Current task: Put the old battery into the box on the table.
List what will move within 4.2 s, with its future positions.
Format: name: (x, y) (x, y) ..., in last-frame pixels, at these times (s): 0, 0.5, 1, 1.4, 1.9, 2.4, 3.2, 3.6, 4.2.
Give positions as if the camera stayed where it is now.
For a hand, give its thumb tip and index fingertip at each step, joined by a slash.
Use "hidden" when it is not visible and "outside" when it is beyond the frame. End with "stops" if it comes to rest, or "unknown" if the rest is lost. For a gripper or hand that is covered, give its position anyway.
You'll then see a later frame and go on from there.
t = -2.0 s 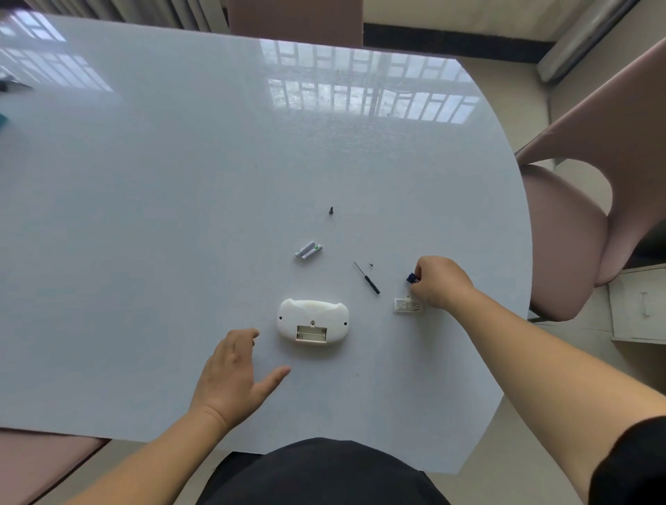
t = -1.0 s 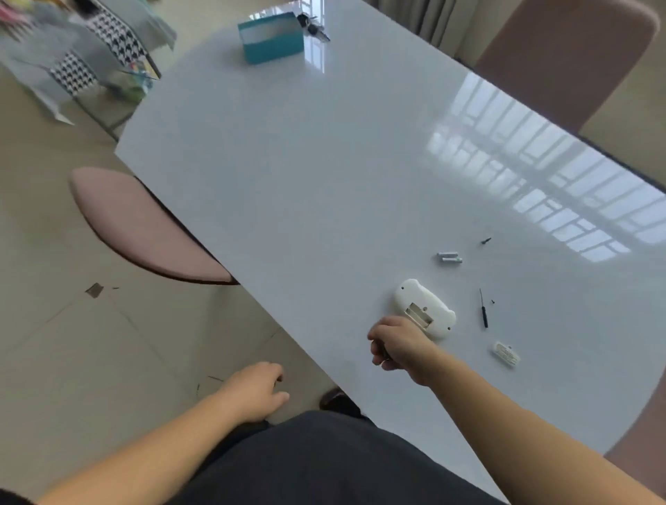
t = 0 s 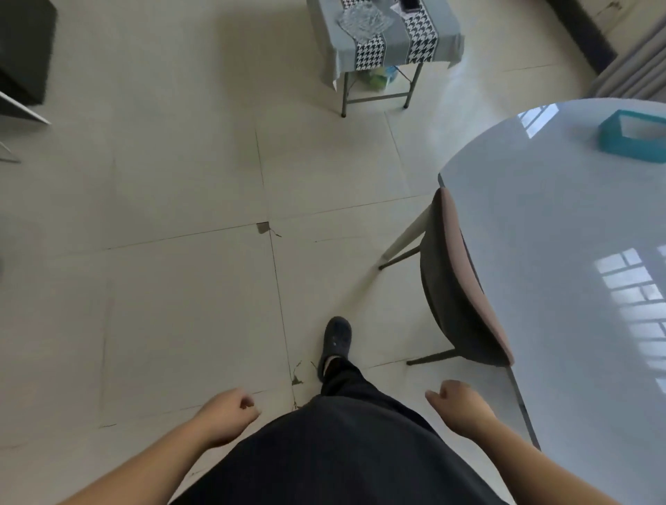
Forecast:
pair of dark batteries: hidden hidden hidden hidden hidden hidden hidden (597, 98) (636, 141)
left hand: (258, 410)/(249, 416) (215, 307)/(214, 314) (174, 222)/(172, 227) (241, 123)/(234, 130) (289, 66)/(284, 70) (345, 10)/(345, 6) (503, 30)/(498, 33) (559, 41)/(553, 38) (586, 66)/(581, 68)
right hand: (429, 392)/(445, 409) (347, 241)/(361, 247) (351, 213)/(360, 220) (362, 199)/(367, 203) (413, 89)/(416, 98) (449, 62)/(452, 63) (474, 102)/(479, 97) (596, 89)/(592, 90) (631, 136)/(633, 139)

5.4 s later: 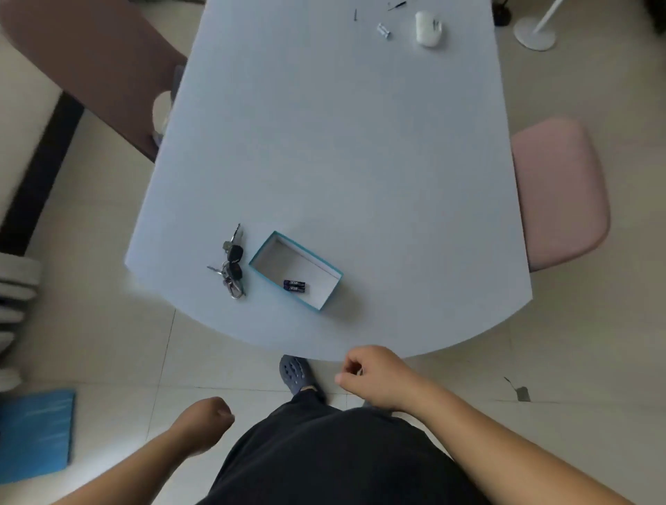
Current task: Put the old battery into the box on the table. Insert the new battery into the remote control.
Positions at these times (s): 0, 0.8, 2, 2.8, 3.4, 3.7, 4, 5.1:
left hand: (225, 418)/(220, 428) (483, 460)/(476, 468) (625, 316)/(615, 319) (592, 248)/(601, 248) (593, 139)/(587, 147) (578, 115)/(575, 121) (578, 104)/(578, 109) (508, 67)/(512, 68)
right hand: (339, 375)/(347, 382) outside outside outside outside outside (616, 46)/(626, 44) outside

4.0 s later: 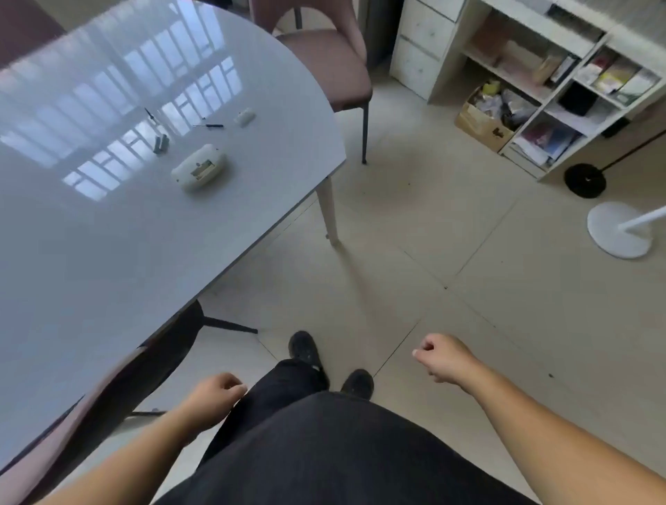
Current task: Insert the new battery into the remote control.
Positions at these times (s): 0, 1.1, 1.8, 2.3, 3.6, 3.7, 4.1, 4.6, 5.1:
pale blue battery: (164, 143) (164, 143) (164, 143) (169, 148) (192, 140) (193, 150) (197, 160) stops
left hand: (244, 387)/(245, 393) (228, 272)/(228, 277) (193, 177)/(155, 158) (193, 180)/(168, 163) (195, 180)/(173, 167) stops
right hand: (417, 352)/(428, 362) (328, 172)/(336, 170) (163, 129)/(160, 134) (172, 144)/(173, 145) (194, 142)/(189, 136) (197, 149)/(194, 145) (203, 155)/(201, 154) (207, 158)/(212, 159) (208, 158)/(208, 160)

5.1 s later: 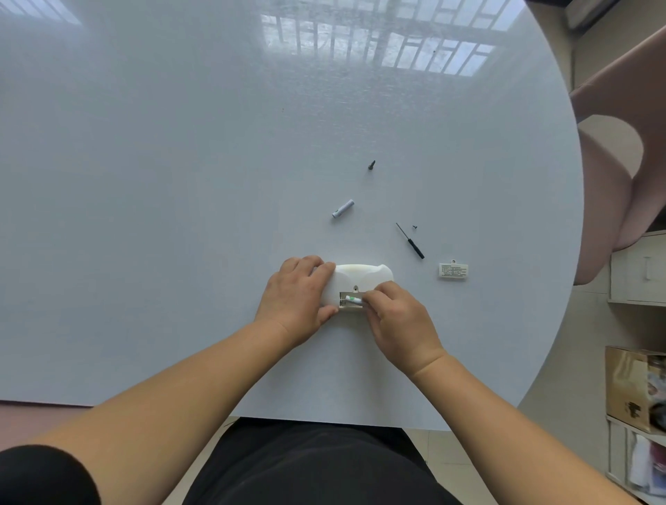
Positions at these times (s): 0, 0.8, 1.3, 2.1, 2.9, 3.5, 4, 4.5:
pale blue battery: (342, 209) (342, 209) (342, 209) (342, 209) (342, 209) (342, 209) (352, 205) (378, 281)
right hand: (372, 306)/(370, 306) (372, 306)/(375, 311) (362, 302)/(368, 311) (370, 302)/(374, 311) (369, 299)/(398, 299) (341, 212)/(360, 196) (352, 212)/(351, 203) (382, 281)/(385, 277)

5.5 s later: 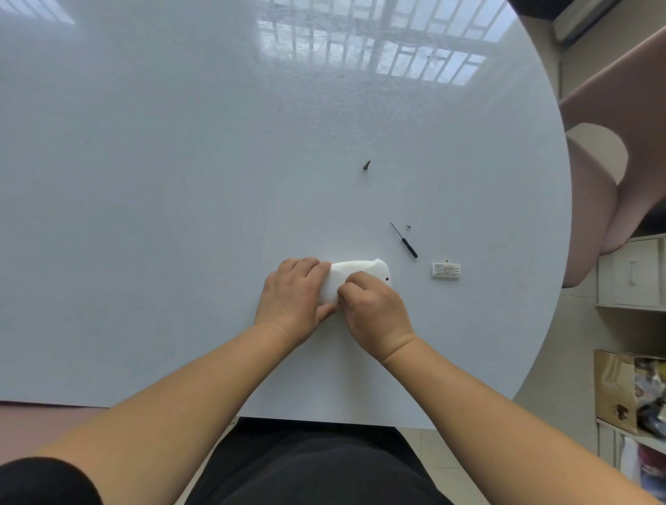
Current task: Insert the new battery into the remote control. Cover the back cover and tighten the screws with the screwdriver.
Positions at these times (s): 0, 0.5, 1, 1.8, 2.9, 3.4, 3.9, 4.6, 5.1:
white battery cover: (446, 270) (446, 270) (446, 270) (446, 270) (353, 297) stops
right hand: (354, 302)/(353, 307) (344, 291)/(384, 259) (342, 291)/(382, 258) (453, 280)/(456, 266) (364, 287)/(351, 284) (361, 290)/(350, 284) (368, 304)/(360, 293) (410, 248)/(408, 239) (414, 229)/(410, 229)

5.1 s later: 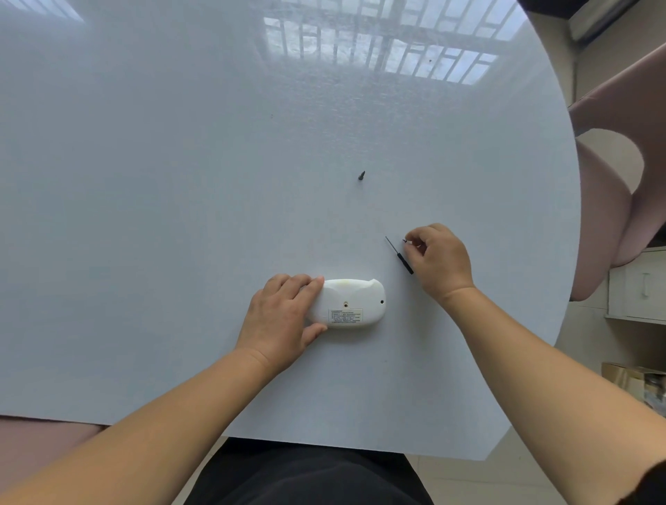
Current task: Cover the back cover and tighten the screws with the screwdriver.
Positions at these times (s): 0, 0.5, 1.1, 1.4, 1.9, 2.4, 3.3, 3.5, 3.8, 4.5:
tiny silver screw: (405, 239) hidden hidden hidden hidden hidden (347, 304) stops
small black screwdriver: (401, 257) (401, 257) (401, 257) (401, 257) (401, 257) (401, 257) (401, 257) (401, 257) (404, 259) (372, 306)
right hand: (410, 244)/(406, 244) (370, 287)/(370, 291) (349, 305)/(349, 310) (352, 300)/(350, 306) (347, 305)/(369, 289) (344, 306)/(372, 282) (385, 283)/(404, 273) (402, 263)/(413, 257) (411, 268)/(412, 269) (374, 306)/(369, 307)

